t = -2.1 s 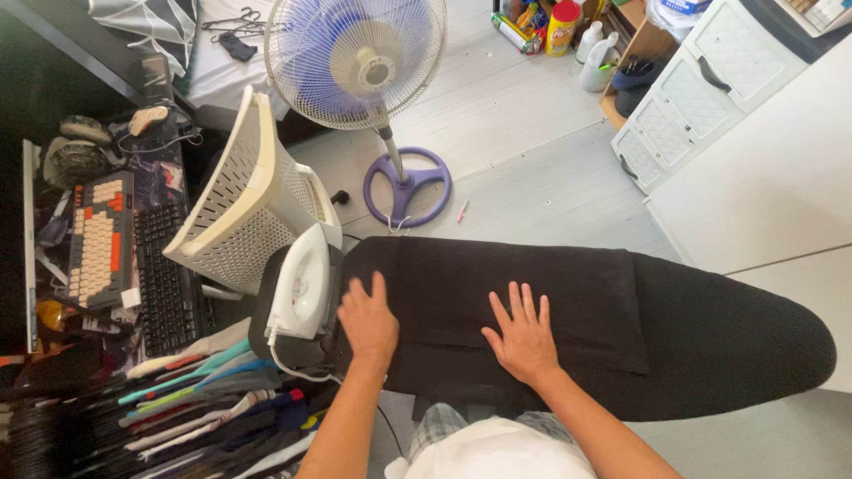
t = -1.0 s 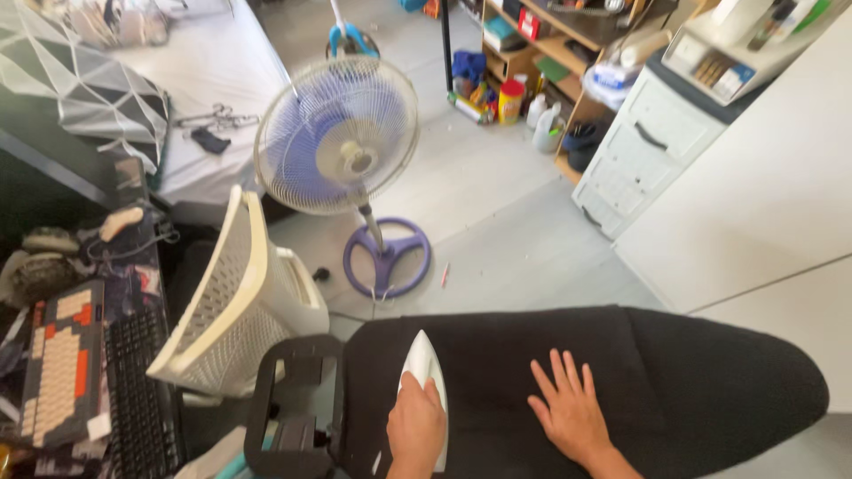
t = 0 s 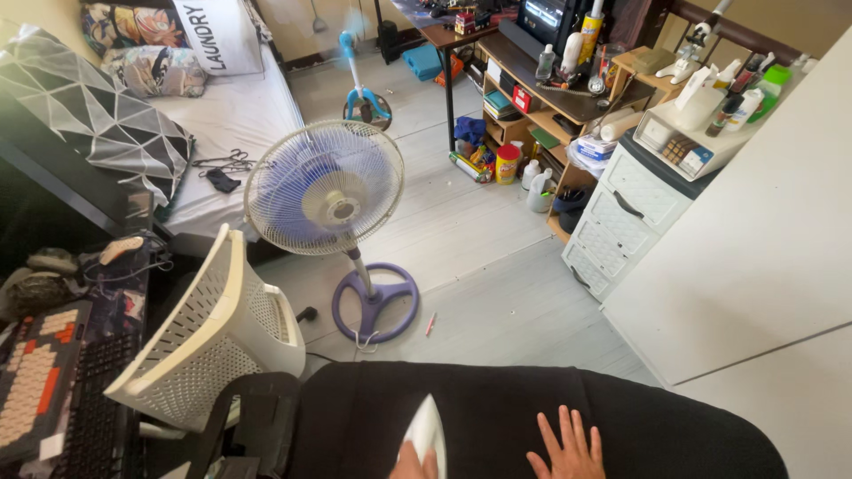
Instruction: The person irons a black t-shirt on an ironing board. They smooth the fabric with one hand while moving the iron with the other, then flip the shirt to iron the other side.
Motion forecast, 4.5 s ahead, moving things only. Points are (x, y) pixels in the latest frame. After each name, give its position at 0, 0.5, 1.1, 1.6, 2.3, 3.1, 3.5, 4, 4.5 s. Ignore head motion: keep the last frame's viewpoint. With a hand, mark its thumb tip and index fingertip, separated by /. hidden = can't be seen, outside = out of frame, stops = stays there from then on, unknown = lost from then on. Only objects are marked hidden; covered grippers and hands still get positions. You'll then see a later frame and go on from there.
white clothes iron: (425, 446) (444, 370) (481, 447) (525, 424) (561, 437) (435, 464) (350, 470) (360, 400) (424, 472)
left hand: (436, 437)/(421, 439) (454, 340)/(441, 348) (495, 422)/(480, 428) (545, 398)/(526, 404) (586, 413)/(567, 416) (463, 460)/(446, 454) (360, 446)/(346, 455) (373, 378)/(358, 376) outside/(443, 454)
right hand: (532, 451)/(544, 415) (531, 450)/(543, 407) (546, 459)/(559, 417) (572, 470)/(582, 435) (604, 460)/(619, 430) (501, 435)/(525, 399) (470, 442)/(491, 403) (478, 448)/(497, 407) outside/(576, 445)

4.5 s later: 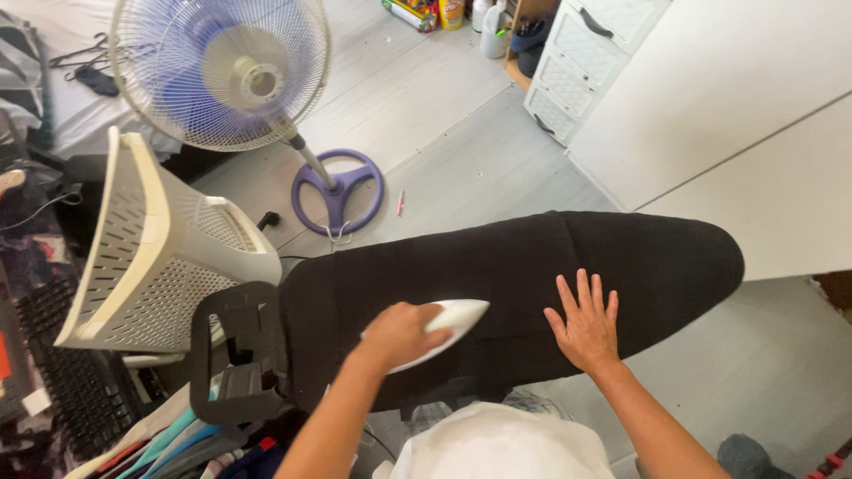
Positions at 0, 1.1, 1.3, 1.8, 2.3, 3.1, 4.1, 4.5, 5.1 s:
white clothes iron: (426, 333) (545, 255) (534, 272) (539, 235) (551, 315) (358, 321) (393, 260) (449, 327) (509, 302)
left hand: (448, 334)/(441, 314) (576, 234)/(554, 240) (566, 265)/(544, 268) (576, 218)/(554, 223) (591, 324)/(575, 311) (365, 296)/(352, 309) (396, 229)/(382, 242) (459, 299)/(440, 307) (523, 280)/(496, 282)
right hand: (547, 312)/(561, 278) (592, 298)/(609, 272) (588, 292)/(605, 268) (590, 287)/(608, 262) (631, 286)/(645, 263) (462, 298)/(477, 261) (467, 305)/(482, 268) (534, 298)/(545, 260) (550, 296)/(560, 261)

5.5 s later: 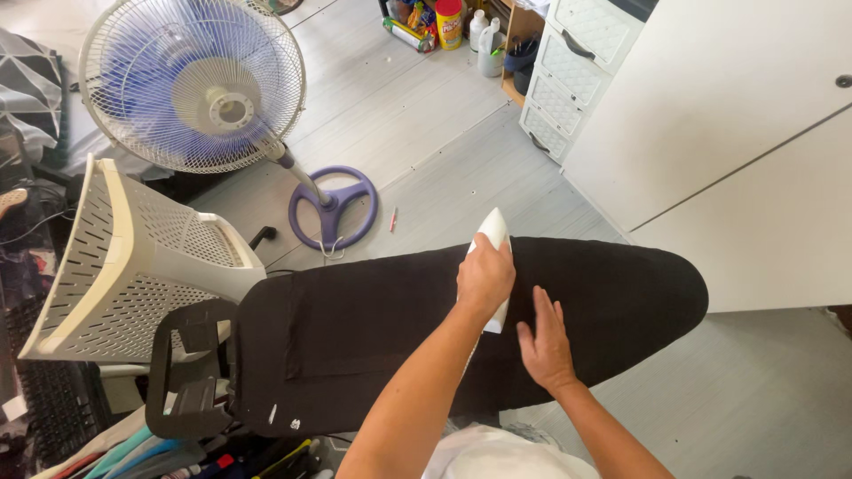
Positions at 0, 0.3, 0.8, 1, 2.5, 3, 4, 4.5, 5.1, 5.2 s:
white clothes iron: (489, 271) (504, 313) (456, 310) (397, 309) (273, 353) (406, 352) (494, 319) (450, 338) (286, 373) (285, 379)
left hand: (506, 244)/(487, 250) (524, 291)/(503, 297) (491, 296)/(471, 293) (430, 288)/(409, 283) (309, 340)/(311, 319) (441, 357)/(434, 345) (522, 308)/(503, 308) (482, 334)/(466, 326) (307, 343)/(295, 351) (305, 352)/(294, 360)
right hand: (521, 323)/(538, 289) (544, 321)/(559, 288) (537, 312)/(555, 284) (494, 311)/(522, 278) (431, 326)/(436, 284) (510, 336)/(520, 303) (560, 329)/(576, 301) (544, 314)/(581, 290) (403, 320)/(416, 280) (403, 321)/(416, 282)

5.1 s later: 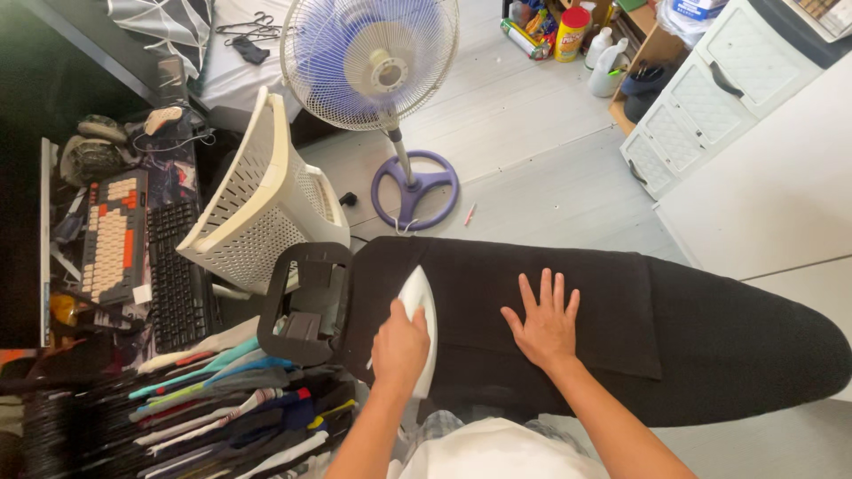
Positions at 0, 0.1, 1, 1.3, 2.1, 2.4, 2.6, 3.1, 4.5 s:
white clothes iron: (411, 331) (409, 337) (399, 325) (318, 299) (299, 298) stops
black t-shirt: (530, 306) (530, 306) (530, 306) (530, 306) (530, 306) (521, 299) (522, 305) (540, 290) (522, 317)
left hand: (421, 309)/(405, 314) (418, 317)/(401, 322) (412, 305)/(394, 300) (327, 282)/(310, 279) (421, 300)/(398, 289) (415, 304)/(401, 303) (413, 299)/(406, 295) (369, 260)/(380, 248) (407, 225)/(401, 235)
right hand: (504, 310)/(524, 274) (504, 311)/(524, 276) (507, 309)/(527, 275) (510, 311)/(530, 276) (611, 313)/(644, 290) (623, 323)/(650, 313) (631, 316)/(622, 311) (709, 305)/(694, 279) (618, 239)/(628, 244)

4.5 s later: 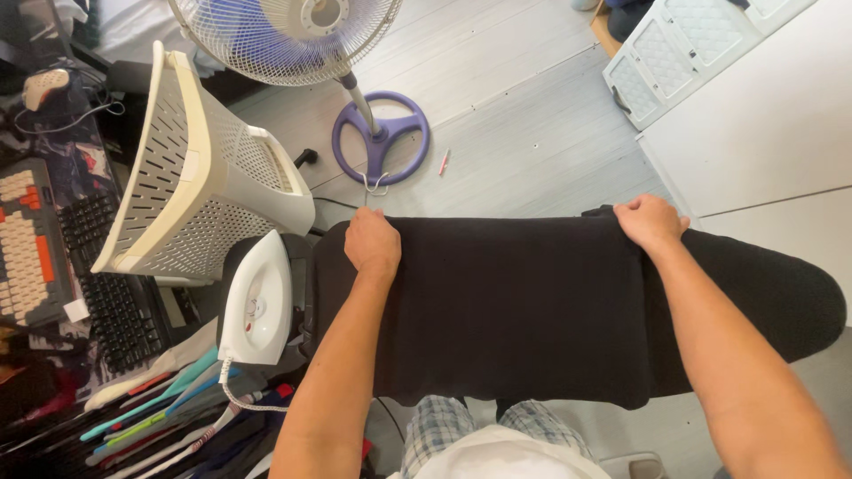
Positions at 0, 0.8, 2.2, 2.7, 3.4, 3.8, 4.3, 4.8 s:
white clothes iron: (257, 301) (257, 301) (393, 374) (399, 278) (444, 376) (438, 263) (454, 338) (462, 302)
black t-shirt: (516, 309) (513, 320) (518, 328) stops
left hand: (379, 209)/(373, 219) (378, 338)/(363, 325) (403, 376)/(381, 359) (408, 256)/(390, 260) (455, 371)/(426, 352) (447, 234)/(425, 236) (464, 323)/(439, 311) (475, 286)/(448, 274)
right hand: (618, 208)/(629, 212) (636, 332)/(667, 312) (550, 338)/(562, 304) (572, 344)/(588, 309) (574, 344)/(591, 309) (567, 344)/(589, 307) (611, 372)/(579, 332) (602, 379)/(576, 338)

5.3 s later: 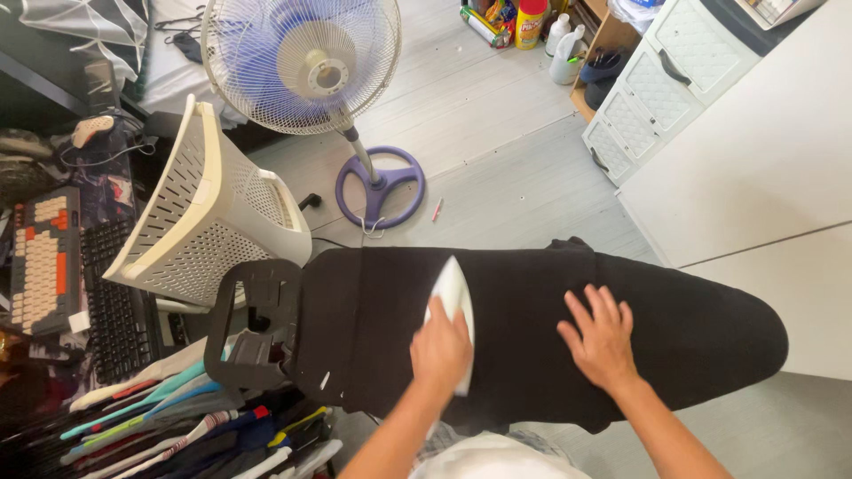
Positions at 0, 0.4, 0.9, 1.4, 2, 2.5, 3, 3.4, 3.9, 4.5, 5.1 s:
white clothes iron: (449, 327) (464, 353) (462, 300) (479, 302) (535, 263) (571, 303) (566, 357) (487, 364) (362, 361) (357, 289) (399, 317)
left hand: (460, 312)/(439, 301) (480, 351)/(454, 332) (473, 288)/(448, 278) (491, 290)/(469, 281) (557, 245)/(535, 244) (595, 294)/(571, 287) (597, 363)/(573, 335) (512, 370)/(500, 336) (373, 354)/(349, 335) (363, 268)/(344, 266) (408, 298)/(390, 293)
right hand: (562, 327)/(571, 295) (572, 241)/(585, 254) (567, 233)/(577, 232) (590, 312)/(601, 291) (587, 345)/(605, 321) (592, 349)/(614, 324) (605, 358)/(625, 326) (609, 354)/(633, 324) (477, 327)/(496, 291) stops

